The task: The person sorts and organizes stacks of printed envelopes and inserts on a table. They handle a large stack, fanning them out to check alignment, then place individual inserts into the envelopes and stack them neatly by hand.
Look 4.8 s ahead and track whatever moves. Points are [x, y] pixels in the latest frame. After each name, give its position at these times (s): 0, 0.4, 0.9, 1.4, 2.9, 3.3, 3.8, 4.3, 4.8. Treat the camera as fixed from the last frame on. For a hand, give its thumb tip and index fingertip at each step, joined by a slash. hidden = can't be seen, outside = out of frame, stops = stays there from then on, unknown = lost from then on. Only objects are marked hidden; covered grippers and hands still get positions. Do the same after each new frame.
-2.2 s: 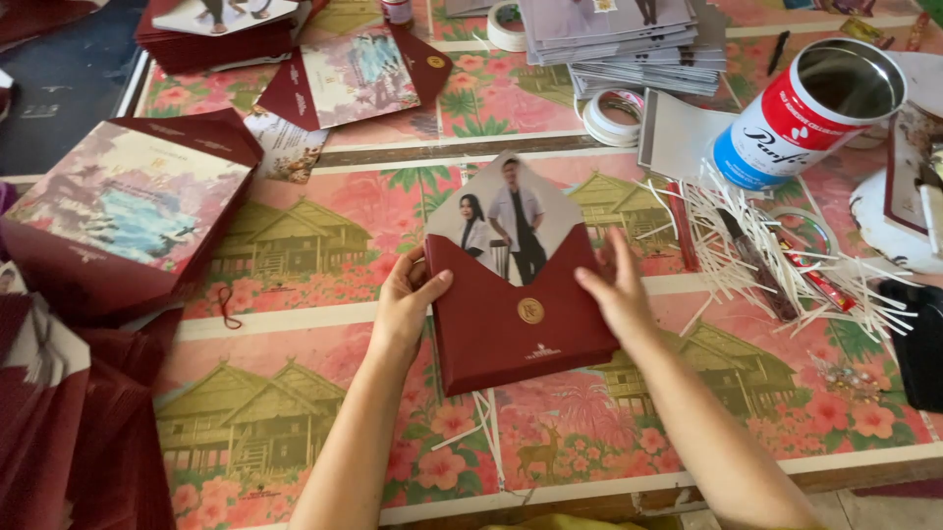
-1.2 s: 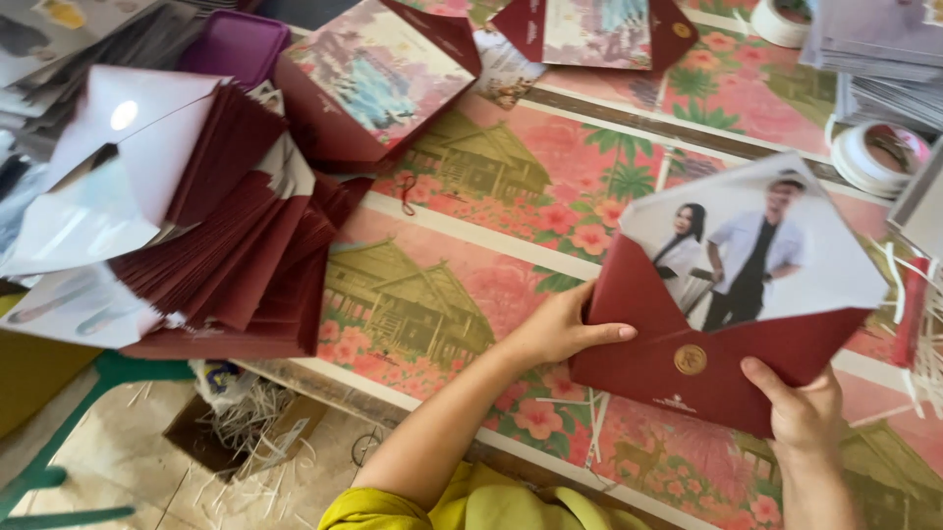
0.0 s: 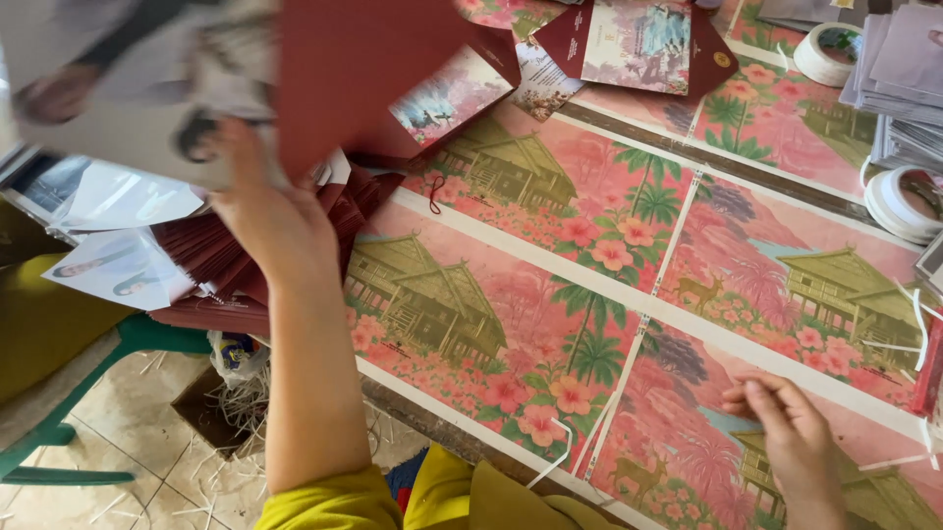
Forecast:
stack of folded maroon envelopes with couple photo: [250, 74] [193, 130] [218, 137] stops
stack of unfolded maroon envelopes with landscape print: [439, 96] [439, 96] [439, 96] [439, 96] [437, 50] [441, 30] [696, 181] [735, 357] [727, 396]
left hand: [238, 122]/[218, 128] [231, 178]/[247, 175] [219, 197]/[299, 216] [402, 192]/[410, 183] [399, 85]/[377, 107] [407, 78]/[398, 88] [517, 218]/[531, 210] [575, 318]/[573, 273] [566, 372]/[559, 292]
right hand: [753, 389]/[738, 379] [740, 394]/[726, 386] [735, 394]/[723, 386] [731, 396]/[719, 386] [726, 396]/[713, 388] [728, 388]/[715, 380] [788, 369]/[732, 346] [872, 459]/[904, 403] [869, 519]/[911, 428]

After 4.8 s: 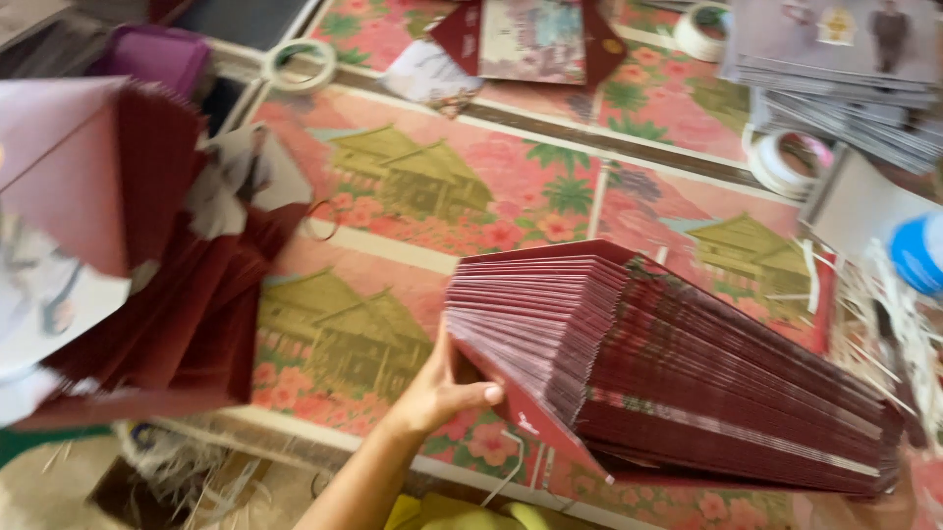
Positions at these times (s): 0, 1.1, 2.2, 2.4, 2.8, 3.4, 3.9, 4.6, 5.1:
stack of unfolded maroon envelopes with landscape print: [656, 375] [652, 356] [705, 334] [678, 332] [677, 331] [642, 305] [792, 386] [680, 316] [698, 318]
left hand: [498, 391]/[481, 304] [547, 391]/[600, 305] [569, 362]/[613, 253] [566, 352]/[616, 283] [562, 347]/[614, 277] [557, 306]/[561, 310] [562, 377]/[617, 306] [487, 306]/[484, 195] [547, 316]/[533, 255]
right hand: [795, 457]/[813, 363] [736, 396]/[775, 363] [664, 429]/[717, 275] [672, 360]/[696, 288] [673, 372]/[691, 319] [580, 365]/[582, 345] [743, 455]/[900, 335] [692, 375]/[759, 303] [723, 372]/[786, 304]

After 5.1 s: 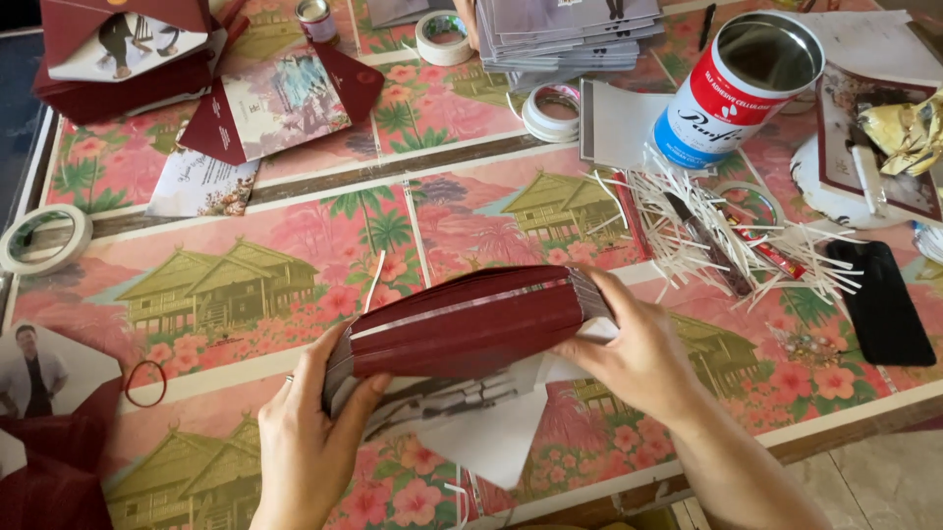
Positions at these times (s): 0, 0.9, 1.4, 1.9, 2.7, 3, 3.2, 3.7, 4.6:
stack of unfolded maroon envelopes with landscape print: [469, 336] [474, 334] [473, 344] [476, 331] [475, 316] [468, 278] [452, 279] [474, 282] [447, 251]
left hand: [378, 379]/[343, 327] [405, 377]/[373, 333] [462, 398]/[396, 259] [514, 361]/[474, 265] [419, 320]/[393, 308] [426, 289]/[376, 277] [323, 192]/[329, 207] [380, 200]/[385, 208] [372, 199]/[348, 213]
right hand: [548, 349]/[565, 268] [562, 330]/[564, 261] [557, 326]/[561, 268] [537, 325]/[547, 248] [520, 238]/[525, 238] [508, 212]/[517, 214] [492, 218]/[514, 204] [517, 146]/[517, 173] [527, 137]/[503, 148]

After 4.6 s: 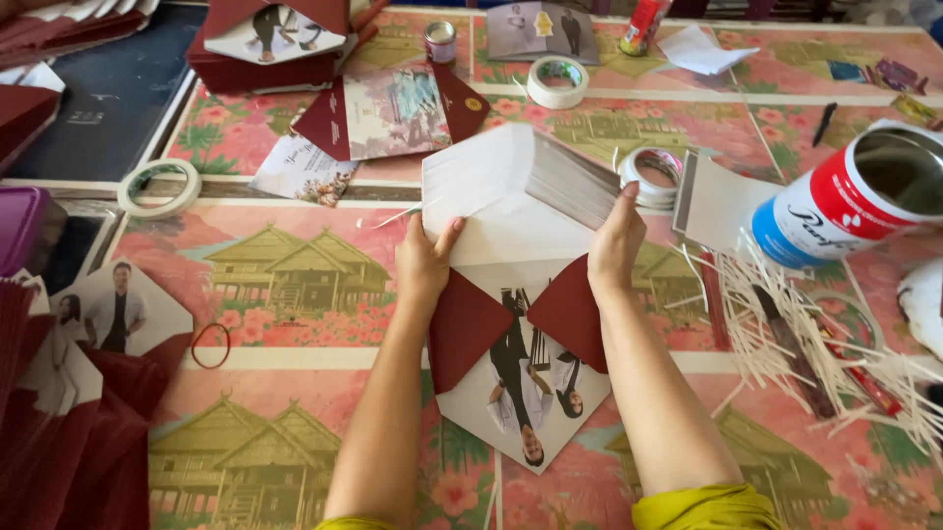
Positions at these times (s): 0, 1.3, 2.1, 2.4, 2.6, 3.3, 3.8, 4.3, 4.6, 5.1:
stack of unfolded maroon envelopes with landscape print: [522, 287] [509, 263] [508, 262] [514, 264] [515, 260] [511, 267] [510, 276] [510, 295] [513, 297] [516, 307]
slim red cutter: [715, 297] [715, 297] [703, 291] [666, 291] [671, 291] [622, 241] [507, 199] [503, 210] [517, 184] [655, 278]
left hand: [464, 221]/[435, 228] [431, 238]/[395, 217] [547, 303]/[553, 262] [557, 309]/[562, 267] [562, 308]/[565, 265] [554, 305]/[547, 261] [554, 317]/[556, 281] [552, 343]/[558, 303] [558, 362]/[562, 318] [558, 374]/[562, 330]
right hand: [633, 197]/[601, 201] [625, 250]/[620, 239] [719, 314]/[730, 290] [671, 312]/[680, 303] [677, 310]/[687, 307] [626, 263]/[636, 241] [503, 207]/[502, 191] [503, 218]/[499, 201] [523, 190]/[515, 177] [657, 297]/[659, 275]

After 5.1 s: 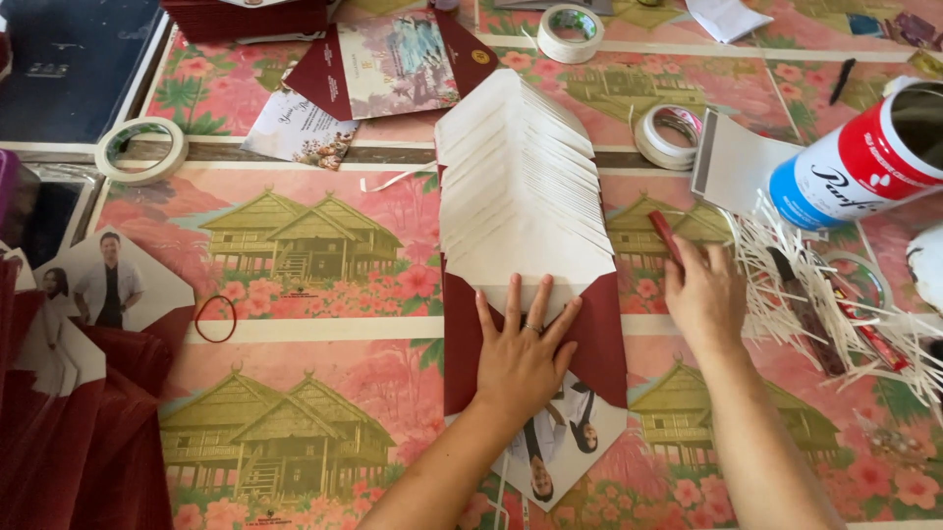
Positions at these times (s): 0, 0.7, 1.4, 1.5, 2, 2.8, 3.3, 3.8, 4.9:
stack of unfolded maroon envelopes with landscape print: [530, 277] [528, 279] [530, 286] [529, 285] [531, 289] [530, 296] [529, 302] [531, 306] [532, 313]
slim red cutter: [672, 246] [666, 266] stops
left hand: [575, 344]/[578, 300] [577, 344]/[578, 301] [580, 350]/[566, 296] [579, 352]/[567, 299] [581, 360]/[569, 306] [580, 359]/[572, 310] [584, 365]/[569, 305] stops
right hand: [671, 266]/[674, 242] [578, 255]/[578, 235] [568, 255]/[575, 231] [568, 258]/[576, 234] [566, 257]/[574, 238] [563, 246]/[571, 233] [558, 246]/[566, 227] [558, 241]/[567, 217] [553, 230]/[568, 207]

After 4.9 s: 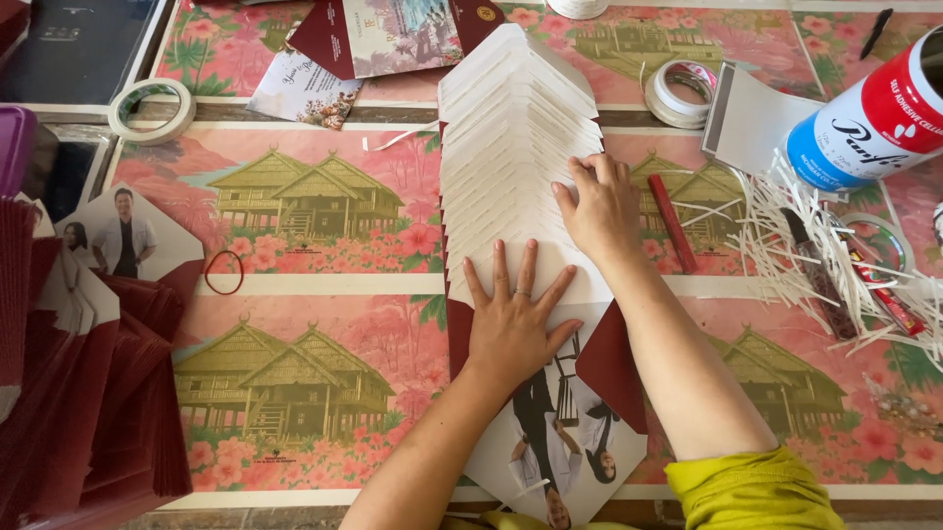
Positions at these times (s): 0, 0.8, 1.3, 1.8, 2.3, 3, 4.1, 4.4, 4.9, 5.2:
stack of unfolded maroon envelopes with landscape print: [533, 272] [536, 276] [535, 279] [536, 283] [538, 287] [540, 291] [537, 294] stops
left hand: [582, 323]/[574, 269] [588, 345]/[579, 288] [590, 353]/[580, 297] [590, 361]/[580, 304] [591, 375]/[582, 316] [546, 277]/[532, 230] [566, 304]/[548, 257] [568, 310]/[550, 262] [567, 316]/[550, 267] [569, 317]/[551, 270]
right hand: [556, 189]/[572, 166] [560, 192]/[575, 170] [558, 185]/[573, 164] [559, 184]/[572, 161] [556, 181]/[571, 158] [539, 209]/[541, 175] [554, 173]/[569, 150] [555, 174]/[568, 151] [557, 170]/[570, 146] [554, 161]/[570, 135]

